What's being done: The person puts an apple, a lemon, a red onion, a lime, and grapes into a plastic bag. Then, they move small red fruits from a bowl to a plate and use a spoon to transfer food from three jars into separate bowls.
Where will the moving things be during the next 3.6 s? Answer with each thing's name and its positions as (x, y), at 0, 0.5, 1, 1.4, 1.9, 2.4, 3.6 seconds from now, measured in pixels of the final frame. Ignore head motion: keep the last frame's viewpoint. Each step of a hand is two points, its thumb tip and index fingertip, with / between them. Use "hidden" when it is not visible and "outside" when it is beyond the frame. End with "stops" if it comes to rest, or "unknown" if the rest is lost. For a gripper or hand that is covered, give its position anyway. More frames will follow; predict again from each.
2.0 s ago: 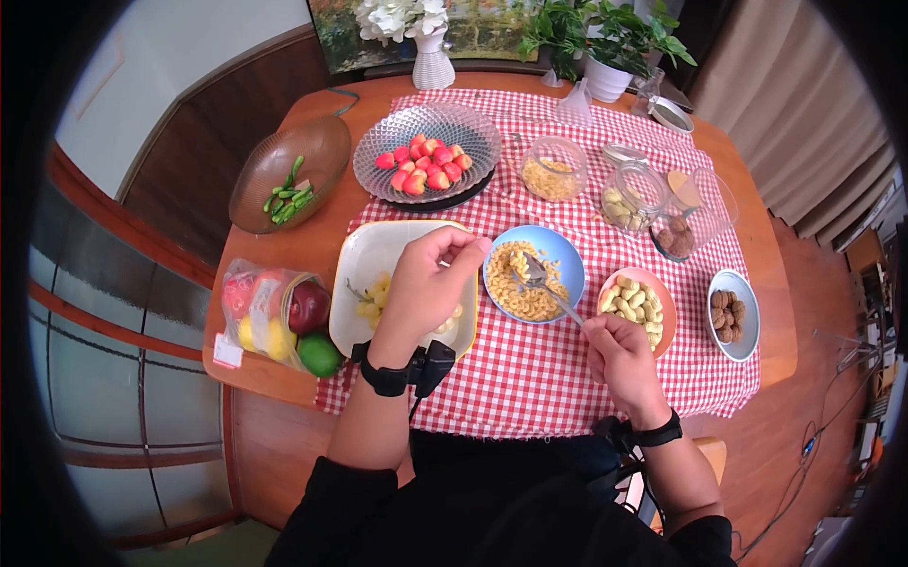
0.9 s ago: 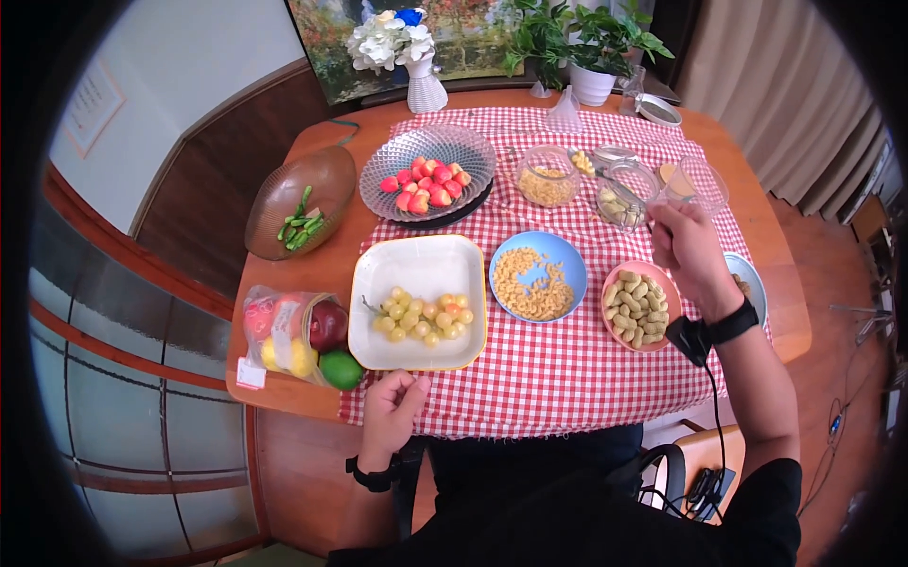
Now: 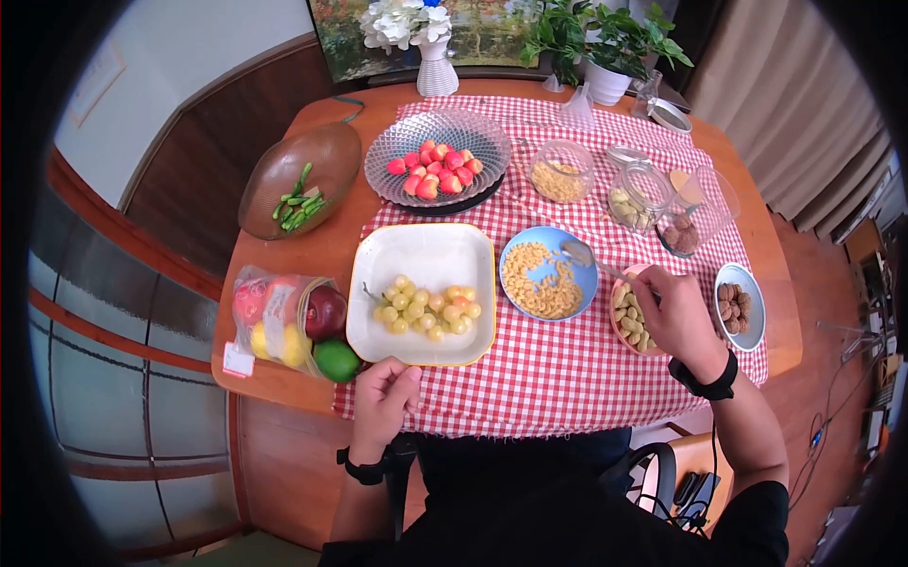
metal spoon: (602, 266) (580, 304) (592, 278) (620, 218) (602, 160) (597, 260) (601, 256)
right hand: (640, 283)/(641, 285) (613, 315)/(608, 326) (630, 294)/(622, 308) (659, 237)/(657, 252) (626, 169)/(631, 174) (632, 269)/(638, 278) (640, 278)/(636, 294)

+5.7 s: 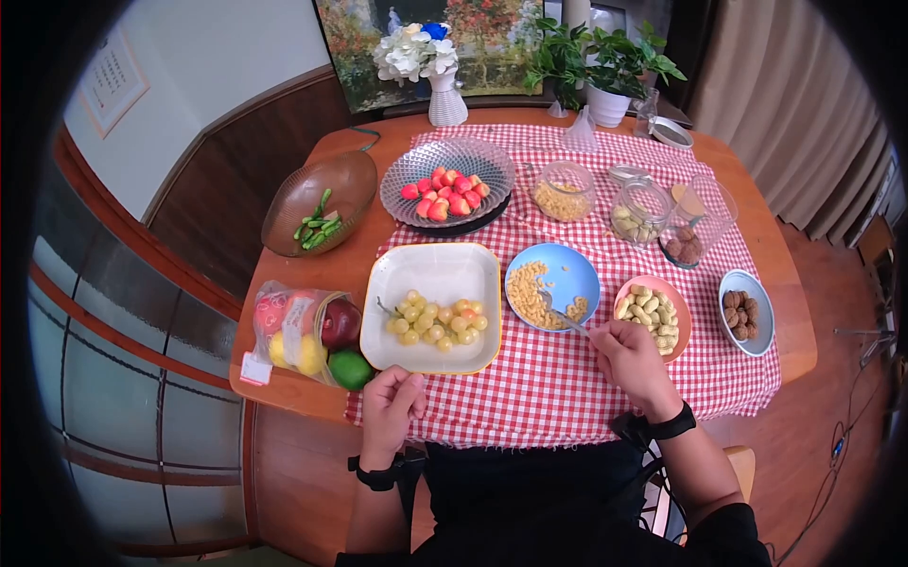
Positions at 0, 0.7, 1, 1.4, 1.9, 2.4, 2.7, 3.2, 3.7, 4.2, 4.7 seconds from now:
metal spoon: (565, 318) (615, 239) (612, 188) (599, 178) (583, 275) (562, 313) (569, 301) (621, 231) (604, 178) (605, 286) (582, 318)
right hand: (596, 330)/(589, 349) (652, 262)/(651, 276) (642, 199)/(643, 217) (628, 197)/(634, 205) (613, 290)/(622, 297) (588, 328)/(587, 347) (601, 316)/(598, 336) (654, 247)/(661, 265) (629, 191)/(638, 197) (640, 289)/(648, 291) (617, 329)/(621, 341)

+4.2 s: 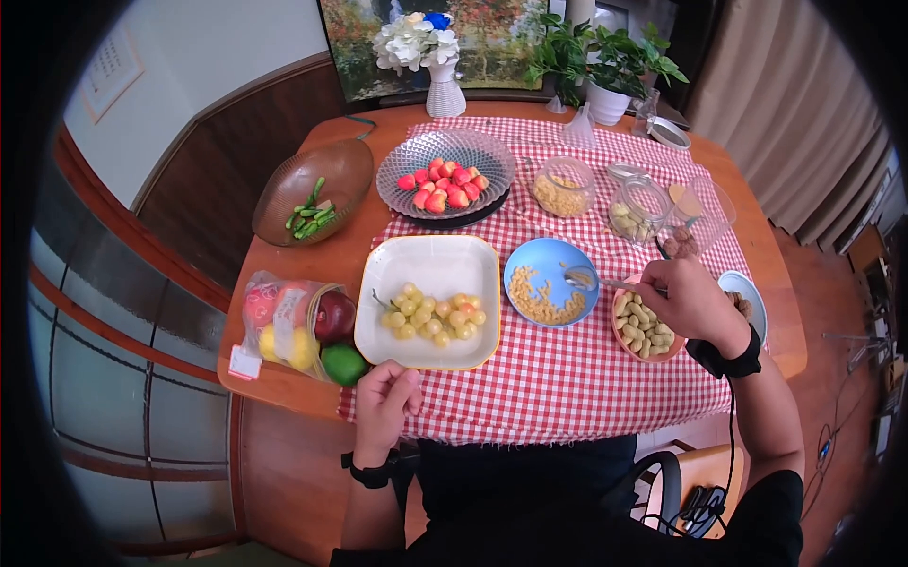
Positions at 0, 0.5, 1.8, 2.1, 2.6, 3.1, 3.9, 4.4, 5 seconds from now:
metal spoon: (607, 283) (582, 315) (626, 227) (611, 183) (596, 261) (562, 297) (563, 306) (561, 314) (624, 213)
right hand: (642, 288)/(650, 289) (616, 326)/(620, 339) (659, 248)/(659, 261) (637, 194)/(641, 205) (632, 272)/(640, 282) (589, 319)/(596, 329) (586, 331)/(586, 346) (589, 329)/(586, 346) (657, 239)/(658, 254)

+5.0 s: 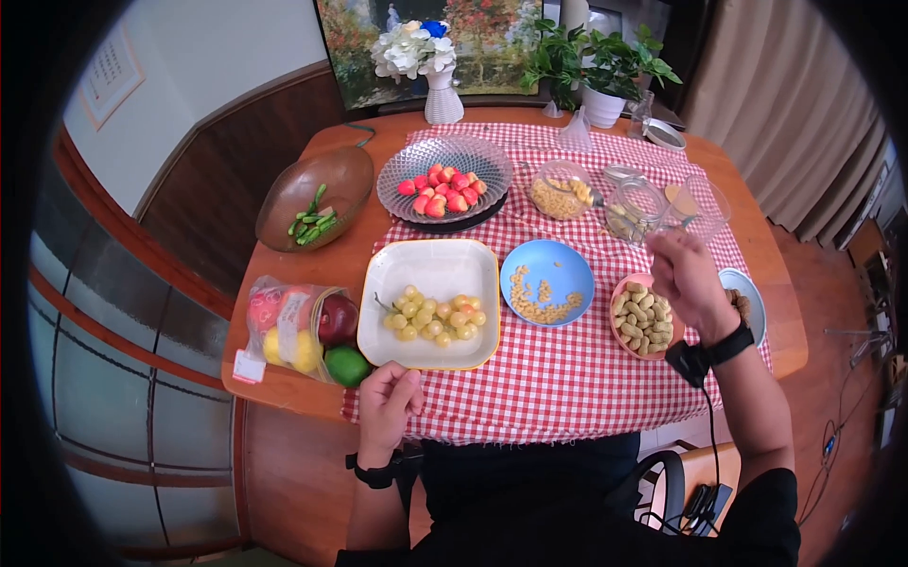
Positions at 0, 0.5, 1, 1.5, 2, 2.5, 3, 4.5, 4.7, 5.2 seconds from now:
metal spoon: (619, 213) (601, 180) (603, 289) (576, 307) (567, 313) (558, 319) (603, 267) (553, 307) (552, 315) (554, 317)
right hand: (652, 237)/(653, 252) (630, 194)/(640, 201) (638, 284)/(648, 281) (607, 327)/(613, 338) (594, 333)/(596, 347) (589, 331)/(586, 348) (641, 290)/(637, 302) (583, 326)/(590, 337) (582, 333)/(583, 350) (585, 335)/(582, 351)

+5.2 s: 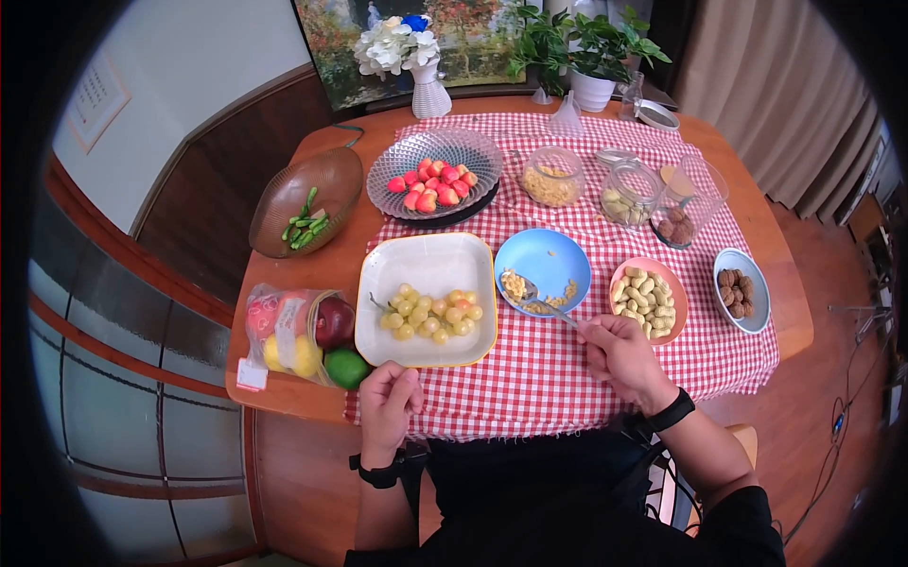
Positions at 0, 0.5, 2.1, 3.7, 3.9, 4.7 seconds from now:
metal spoon: (552, 308) (608, 225) (584, 293) (544, 310) (548, 311) (566, 288)
right hand: (584, 324)/(582, 340) (645, 246)/(644, 261) (624, 292)/(632, 293) (578, 327)/(577, 344) (582, 324)/(580, 340) (600, 305)/(598, 324)

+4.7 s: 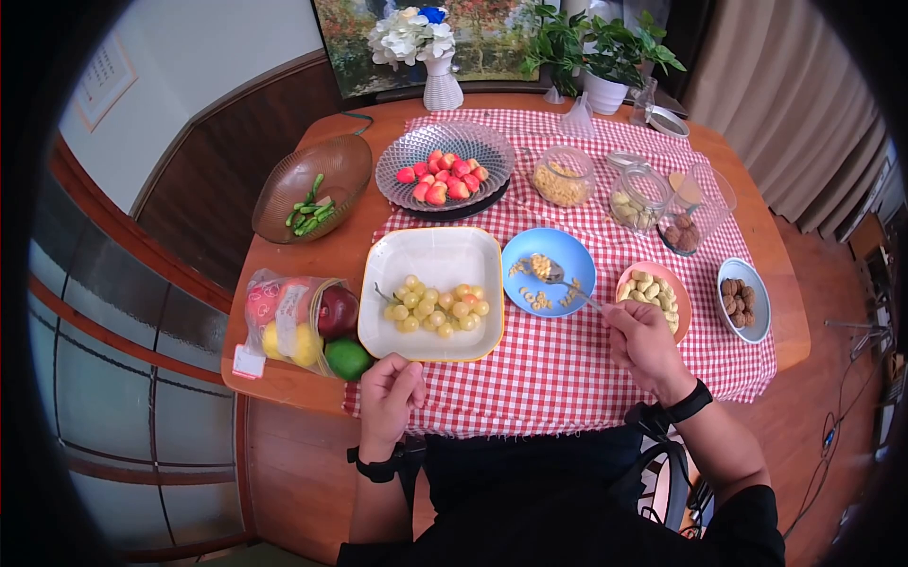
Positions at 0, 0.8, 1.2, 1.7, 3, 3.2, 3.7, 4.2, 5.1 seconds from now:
metal spoon: (575, 288) (553, 314) (582, 277) (612, 167) (581, 265) (594, 257) (589, 286) (580, 264) (554, 311)
right hand: (607, 307)/(605, 325) (587, 328)/(586, 345) (621, 296)/(621, 312) (640, 177)/(642, 194) (616, 278)/(629, 283) (624, 264)/(636, 268) (621, 275)/(635, 273) (614, 280)/(624, 289) (588, 325)/(592, 344)

